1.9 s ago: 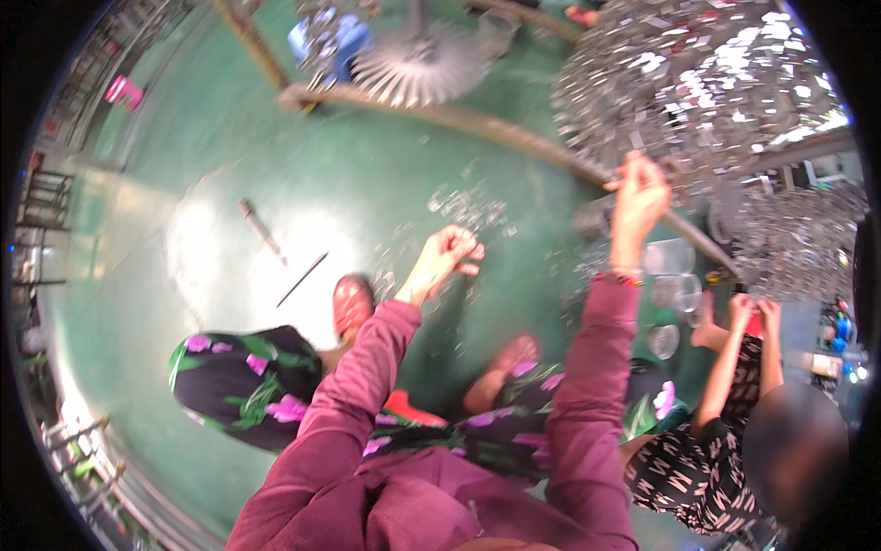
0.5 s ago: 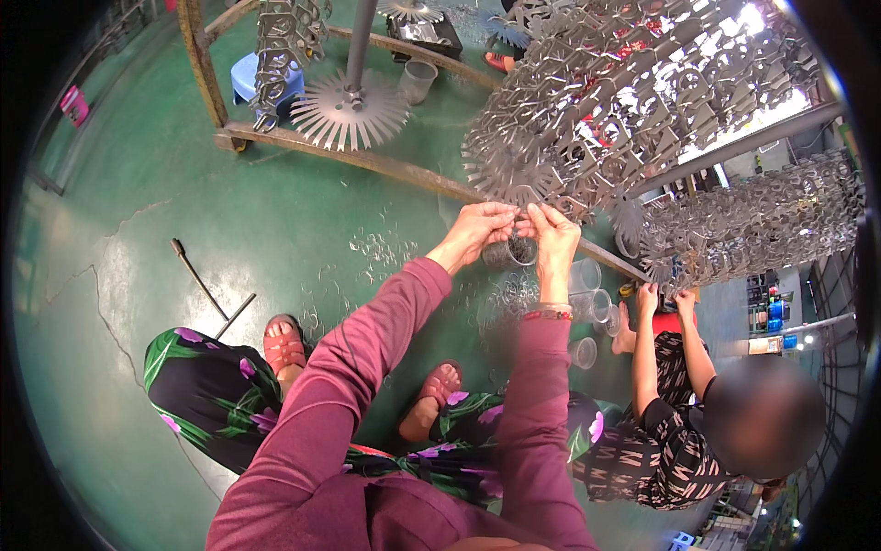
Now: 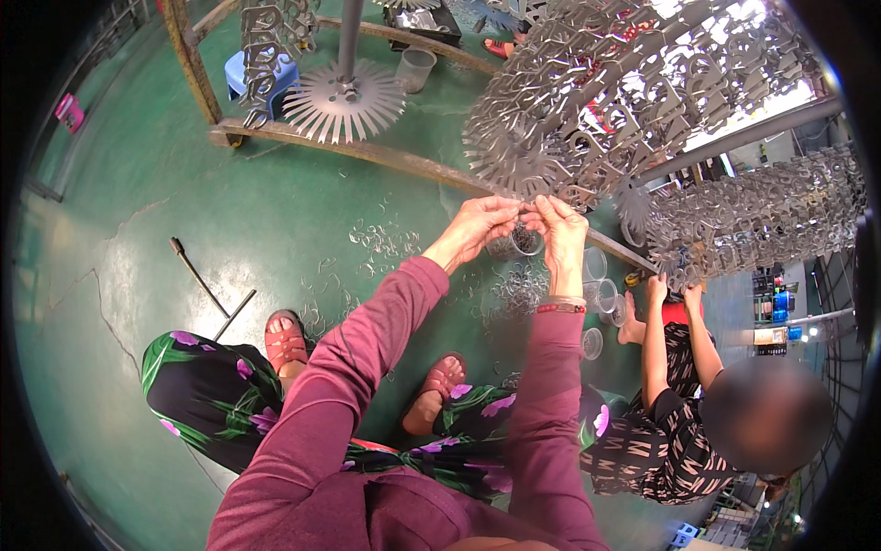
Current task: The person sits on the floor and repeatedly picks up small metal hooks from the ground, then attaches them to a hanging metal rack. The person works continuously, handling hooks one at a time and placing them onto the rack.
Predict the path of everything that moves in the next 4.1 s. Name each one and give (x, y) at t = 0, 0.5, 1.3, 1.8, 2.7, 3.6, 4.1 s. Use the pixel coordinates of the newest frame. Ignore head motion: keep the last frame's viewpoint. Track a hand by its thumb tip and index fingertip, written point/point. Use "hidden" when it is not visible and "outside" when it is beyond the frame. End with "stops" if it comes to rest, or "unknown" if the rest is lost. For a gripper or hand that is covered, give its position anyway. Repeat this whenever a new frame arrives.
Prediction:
chain of flat metal parts: hidden hidden hidden hidden (519, 196) (500, 218) (494, 259)
left hand: (513, 208)/(519, 206) (489, 201)/(494, 204) (501, 186)/(504, 191) (501, 198)/(505, 202) (519, 191)/(516, 183) (492, 214)/(486, 209) (423, 304)/(417, 299)
right hand: (539, 200)/(536, 197) (531, 193)/(539, 195) (532, 186)/(544, 189) (532, 196)/(542, 200) (510, 204)/(518, 193) (496, 235)/(513, 220) (498, 270)/(509, 259)

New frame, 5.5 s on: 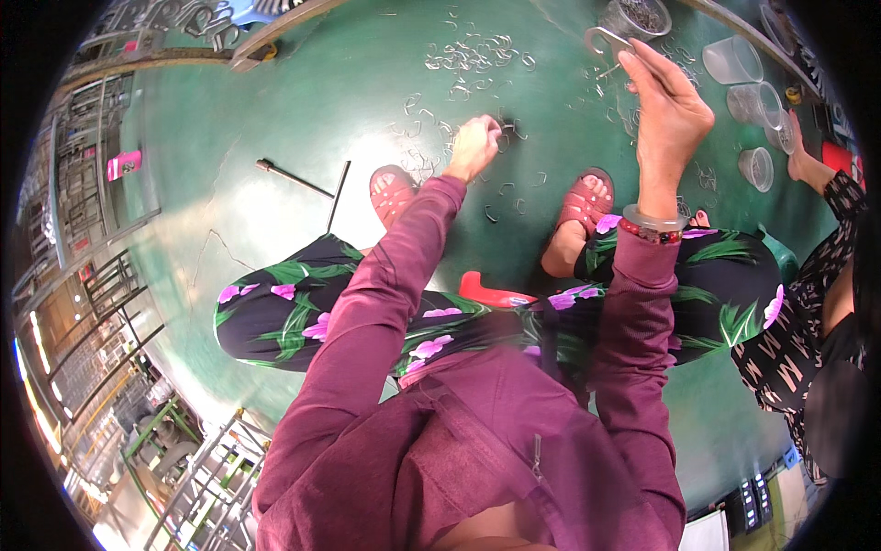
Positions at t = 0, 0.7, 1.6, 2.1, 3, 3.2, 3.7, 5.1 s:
small metal hook: (501, 128) (559, 16) outside outside outside outside (568, 8) outside
chain of flat metal parts: (606, 41) (571, 21) outside outside outside outside outside outside
left hand: (497, 133)/(496, 132) (557, 38)/(549, 24) outside outside outside (553, 14)/(565, 15) (557, 23)/(571, 22) outside
right hand: (626, 57)/(636, 44) (576, 47)/(579, 26) outside outside outside (566, 2)/(578, 1) (571, 9)/(578, 14) outside

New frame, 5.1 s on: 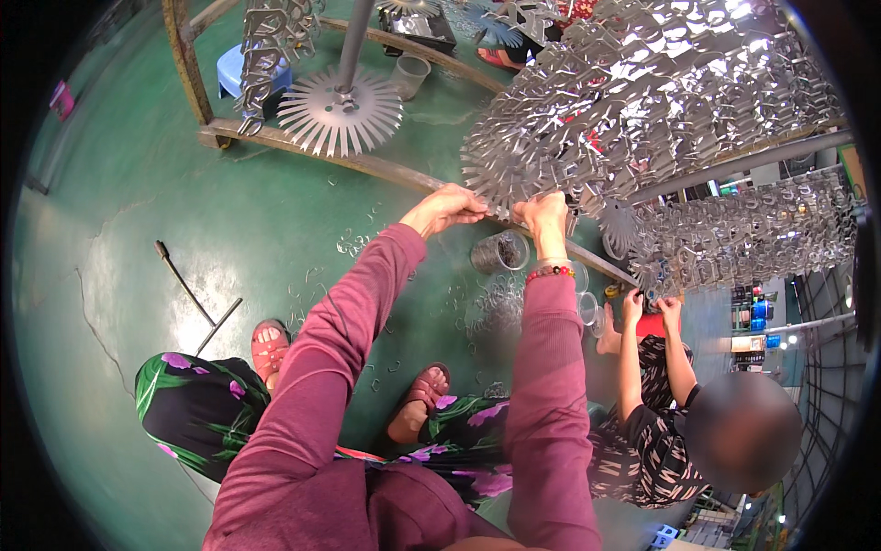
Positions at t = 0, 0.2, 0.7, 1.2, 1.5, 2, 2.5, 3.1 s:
left hand: (484, 206)/(488, 205) (482, 210)/(483, 206) (484, 219)/(485, 216) (485, 223)/(486, 221) (483, 223)/(485, 221) (475, 216)/(478, 213) (469, 212)/(468, 194) (466, 218)/(469, 200)
right hand: (515, 206)/(529, 208) (515, 208)/(527, 209) (508, 215)/(526, 210) (510, 220)/(522, 215) (510, 215)/(519, 215) (495, 240)/(496, 240) (509, 222)/(522, 236) (520, 212)/(526, 215)

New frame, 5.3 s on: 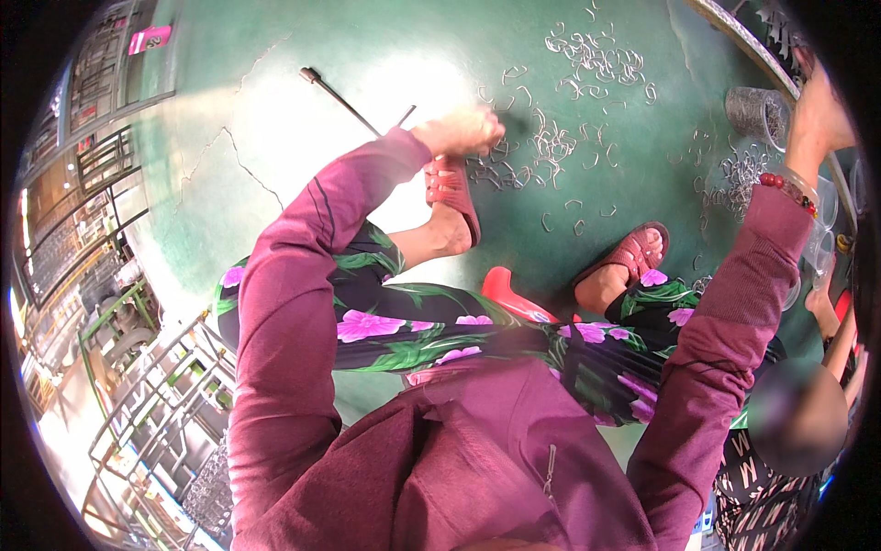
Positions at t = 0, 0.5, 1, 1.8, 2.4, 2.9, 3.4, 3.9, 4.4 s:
small metal hook: hidden (499, 167) (752, 96) (774, 72) (767, 82) (787, 113) (801, 71) (784, 60) (783, 65)
chain of flat metal parts: hidden hidden hidden (787, 66) (782, 75) (798, 107) hidden hidden hidden
left hand: (485, 149)/(487, 137) (491, 188)/(489, 179) (743, 101)/(738, 97) (770, 68)/(769, 66) (759, 79)/(757, 79) (784, 117)/(777, 121) (753, 35)/(747, 21) (761, 30)/(762, 38) (761, 41)/(764, 46)

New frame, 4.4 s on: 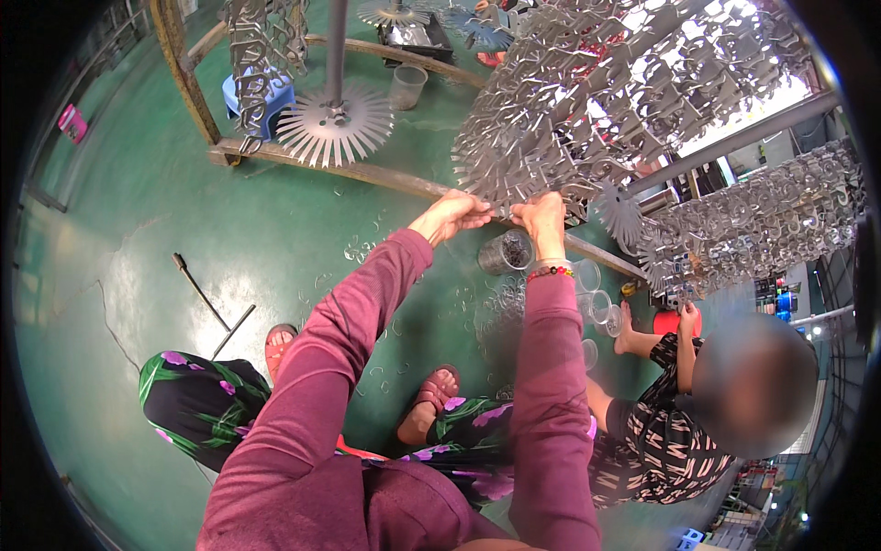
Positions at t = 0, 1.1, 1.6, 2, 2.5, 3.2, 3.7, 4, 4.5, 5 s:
chain of flat metal parts: hidden hidden hidden hidden hidden (557, 207) (549, 238) (565, 247) (559, 238) (575, 265)
left hand: (486, 205)/(489, 207) (485, 216)/(487, 218) (485, 217)/(487, 217) (482, 216)/(483, 217) (471, 215)/(475, 207) (446, 229)/(450, 205) (526, 243)/(528, 228) (542, 218)/(543, 204) (587, 188)/(580, 180) (548, 215)/(540, 193)
right hand: (513, 206)/(522, 209) (509, 212)/(518, 215) (511, 214)/(519, 218) (509, 213)/(515, 221) (500, 212)/(499, 215) (554, 219)/(566, 208) (559, 261)/(565, 254) (563, 272)/(568, 266) (555, 278)/(560, 271) (572, 289)/(577, 281)

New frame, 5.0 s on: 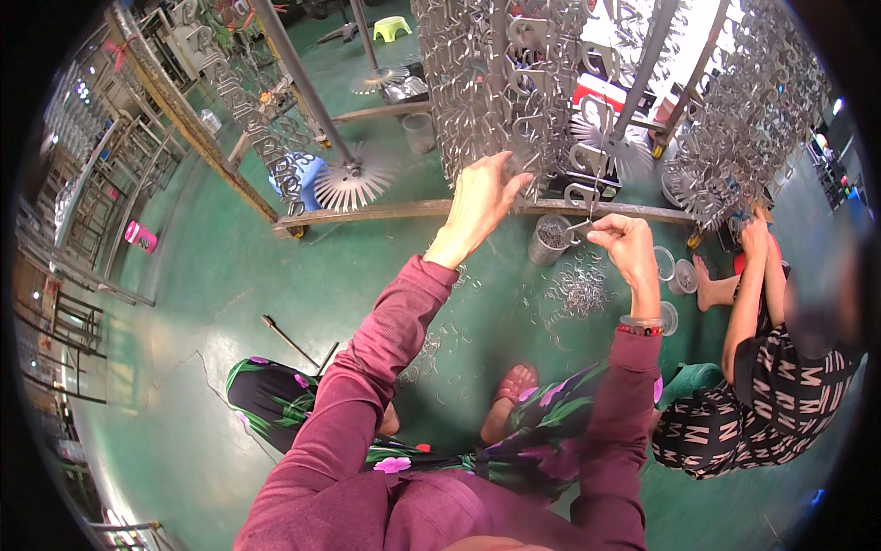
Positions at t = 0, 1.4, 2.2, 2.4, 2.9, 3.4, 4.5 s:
chain of flat metal parts: (582, 214) (520, 185) (545, 183) (545, 191) (522, 190) (521, 183) (551, 290)
left hand: (521, 174)/(511, 160) (492, 171)/(490, 166) (513, 163)/(523, 154) (517, 164)/(521, 154) (513, 193)/(510, 184) (512, 188)/(513, 185) (455, 421)/(449, 418)
right hand: (590, 237)/(593, 228) (526, 181)/(531, 181) (542, 198)/(549, 186) (540, 199)/(547, 193) (517, 202)/(526, 199) (522, 178)/(532, 180) (561, 295)/(561, 283)

